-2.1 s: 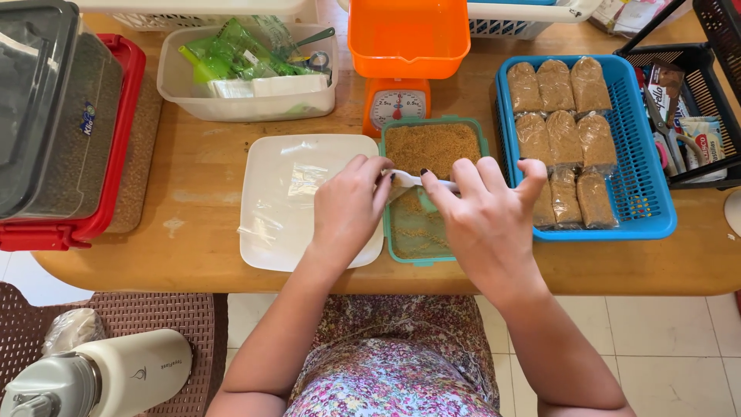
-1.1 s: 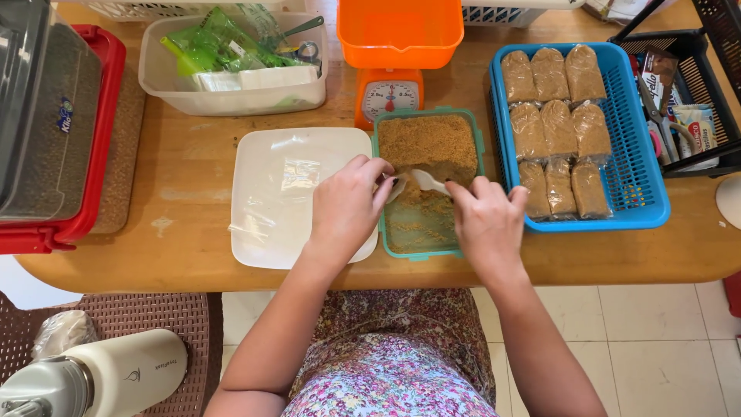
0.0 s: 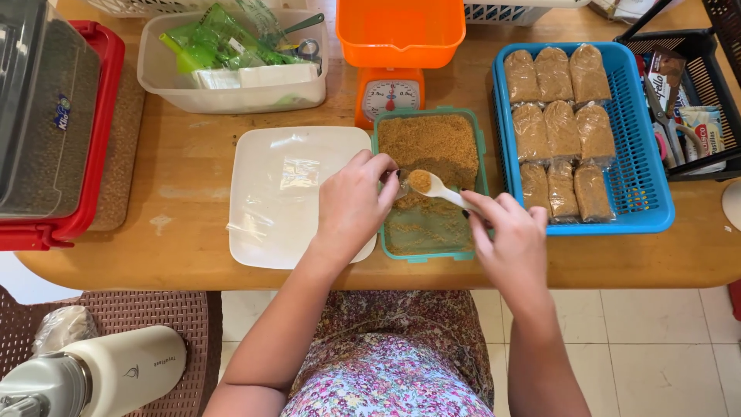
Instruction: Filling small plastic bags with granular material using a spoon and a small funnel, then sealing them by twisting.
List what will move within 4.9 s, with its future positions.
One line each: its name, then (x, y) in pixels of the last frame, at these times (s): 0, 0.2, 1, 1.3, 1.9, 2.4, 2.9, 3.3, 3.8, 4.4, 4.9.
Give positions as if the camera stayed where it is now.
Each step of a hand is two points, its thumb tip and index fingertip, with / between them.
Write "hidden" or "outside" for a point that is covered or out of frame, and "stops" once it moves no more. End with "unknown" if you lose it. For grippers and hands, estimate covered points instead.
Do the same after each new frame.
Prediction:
white plastic spoon: (454, 197) (459, 201) (419, 189) (458, 183) (421, 200) (449, 198) (446, 195) (414, 193) (461, 184) (418, 195) (448, 201)
small clear plastic bag with brown sugar: (399, 188) (400, 189) (386, 186) (391, 179) (392, 181) (394, 184) (393, 189) (396, 194) (391, 178) (389, 177) (395, 180)
left hand: (392, 175)/(393, 175) (393, 178)/(395, 176) (380, 171)/(381, 169) (380, 167)/(381, 166) (381, 170)/(382, 171) (388, 171)/(387, 171) (390, 174)/(391, 173) (395, 178)/(397, 177) (379, 165)/(380, 165) (377, 164)/(378, 165) (387, 169)/(387, 169)
right hand: (473, 213)/(462, 198) (481, 220)/(466, 200) (422, 193)/(410, 190) (484, 199)/(470, 190) (434, 207)/(426, 199) (469, 215)/(457, 199) (470, 207)/(454, 196) (433, 192)/(420, 193) (487, 199)/(474, 186) (433, 204)/(424, 195) (469, 217)/(457, 202)

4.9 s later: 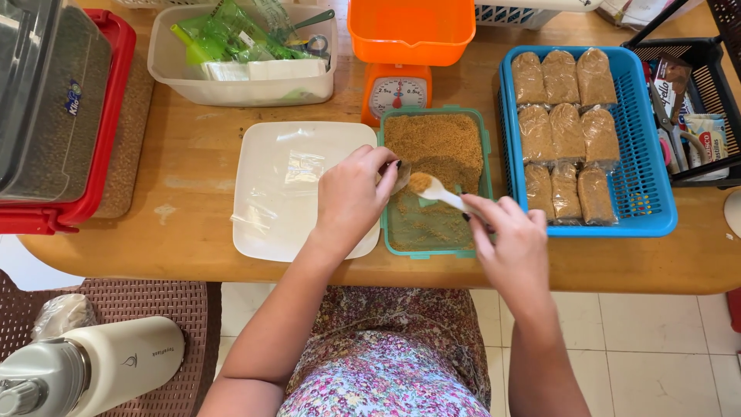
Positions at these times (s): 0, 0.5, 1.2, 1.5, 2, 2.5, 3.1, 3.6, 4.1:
white plastic spoon: (453, 199) (445, 193) (442, 171) (462, 193) (434, 191) (426, 190) (455, 187) (428, 183) (403, 166)
left hand: (393, 165)/(393, 166) (397, 169)/(397, 168) (386, 159)/(387, 160) (387, 158)/(387, 159) (384, 161)/(385, 162) (385, 162)/(386, 163) (392, 167)/(394, 167) (398, 170)/(399, 170) (388, 149)/(384, 154)
right hand: (473, 216)/(462, 201) (464, 205)/(451, 193) (469, 181)/(453, 180) (479, 202)/(470, 194) (446, 200)/(439, 192) (441, 203)/(434, 192) (480, 204)/(466, 187) (445, 191)/(435, 181) (429, 149)/(418, 172)

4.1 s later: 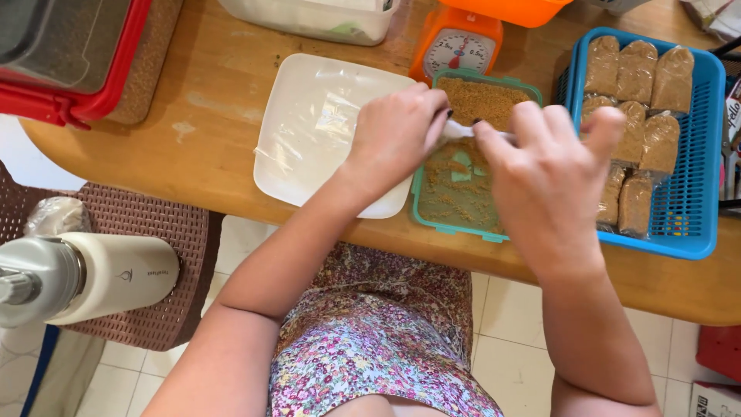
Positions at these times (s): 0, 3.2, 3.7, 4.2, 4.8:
small clear plastic bag with brown sugar: (443, 134) (449, 172) (434, 170) (411, 167) (414, 178)
left hand: (445, 111)/(438, 117) outside (426, 165)/(449, 124) (415, 138)/(443, 131) (414, 156)/(431, 156)
right hand: (504, 118)/(484, 142) (403, 224)/(423, 152) (401, 197)/(405, 176) (398, 197)/(400, 196) (432, 161)/(424, 149)

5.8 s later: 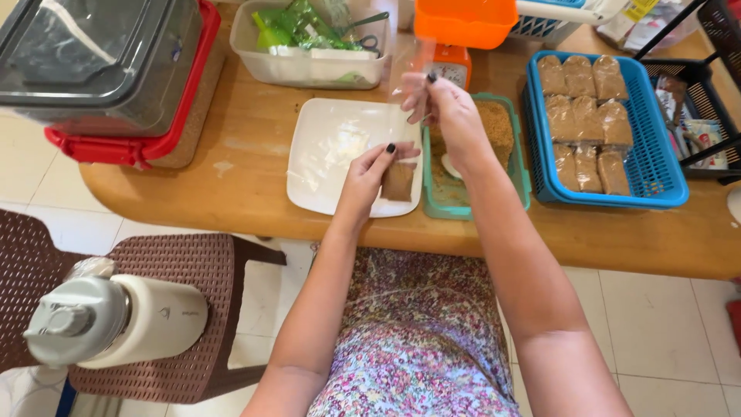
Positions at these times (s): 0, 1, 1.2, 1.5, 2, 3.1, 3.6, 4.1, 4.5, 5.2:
small clear plastic bag with brown sugar: (399, 168) (407, 146) (408, 142) (421, 146) (434, 150) (436, 169) (409, 164) (421, 164) (424, 165) (436, 166)
left hand: (399, 144)/(415, 142) (415, 111)/(424, 115) (402, 104)/(421, 104) (420, 109)/(441, 105) (434, 113)/(453, 110) (449, 165)/(443, 188) (399, 129)/(409, 145) (409, 127)/(420, 131) (411, 127)/(424, 136) (428, 132)/(438, 141)
right hand: (429, 80)/(405, 88) (434, 112)/(412, 102) (402, 172)/(398, 139) (412, 178)/(408, 151) (427, 164)/(423, 150) (447, 130)/(416, 144) (411, 186)/(407, 153) (418, 182)/(411, 178) (427, 170)/(415, 172) (421, 176)/(418, 171)

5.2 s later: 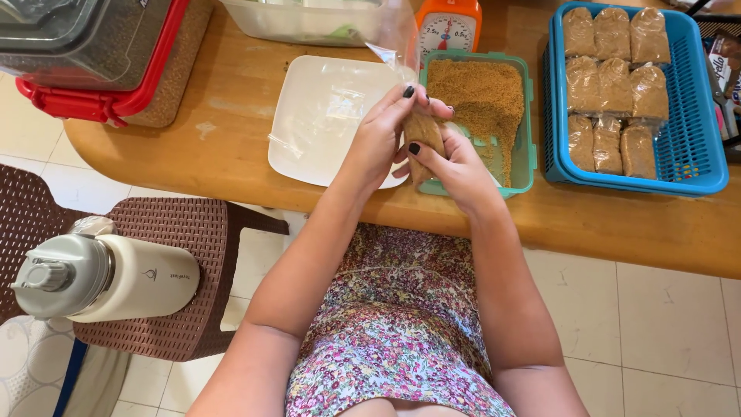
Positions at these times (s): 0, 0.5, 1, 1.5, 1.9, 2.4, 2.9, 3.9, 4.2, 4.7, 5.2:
small clear plastic bag with brown sugar: (421, 133) (419, 121) (423, 111) (434, 98) (441, 96) (442, 96) (443, 79) (395, 132) (397, 128) (412, 117) (413, 120)
left hand: (413, 92)/(424, 103) (415, 88)/(430, 101) (412, 83)/(428, 99) (424, 74)/(438, 94) (433, 69)/(448, 91) (435, 72)/(449, 91) (434, 76)/(443, 94) (390, 77)/(403, 95) (388, 75)/(403, 91) (404, 66)/(446, 68) (409, 71)/(435, 74)
right hand: (405, 144)/(403, 139) (421, 133)/(413, 146) (421, 128)/(417, 143) (432, 119)/(426, 130) (432, 123)/(426, 126) (431, 136)/(433, 134) (427, 140)/(430, 143) (386, 170)/(381, 164) (399, 145)/(395, 158) (404, 126)/(400, 155) (401, 153)/(394, 155)

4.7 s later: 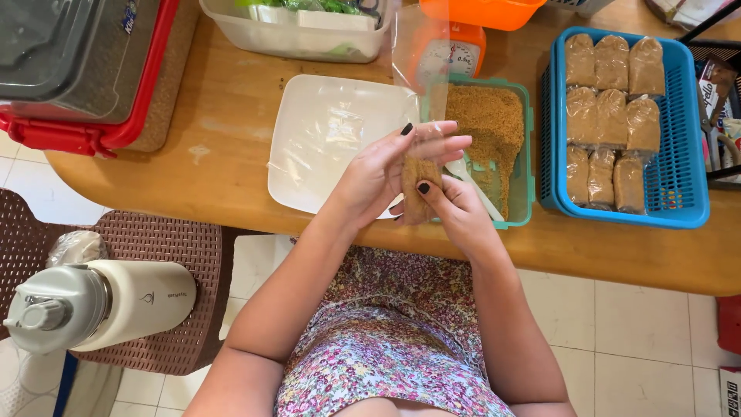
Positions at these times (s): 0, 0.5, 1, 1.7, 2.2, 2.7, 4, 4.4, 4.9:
small clear plastic bag with brown sugar: (420, 176) (420, 171) (422, 152) (419, 154) (411, 156) (424, 166) (440, 169) (493, 171) (444, 166)
left hand: (414, 129)/(455, 128) (418, 131)/(444, 133) (417, 121)/(436, 131) (417, 120)/(428, 136) (397, 105)/(407, 117) (415, 117)/(433, 127) (450, 133)/(469, 123) (477, 162)/(485, 155) (446, 117)/(465, 100)
right hand: (412, 185)/(408, 211) (405, 198)/(397, 197) (416, 169)/(419, 203) (415, 172)/(414, 199) (424, 188)/(419, 187) (437, 173)/(426, 186) (417, 193)/(418, 171) (415, 193)/(412, 178) (413, 192)/(408, 184)

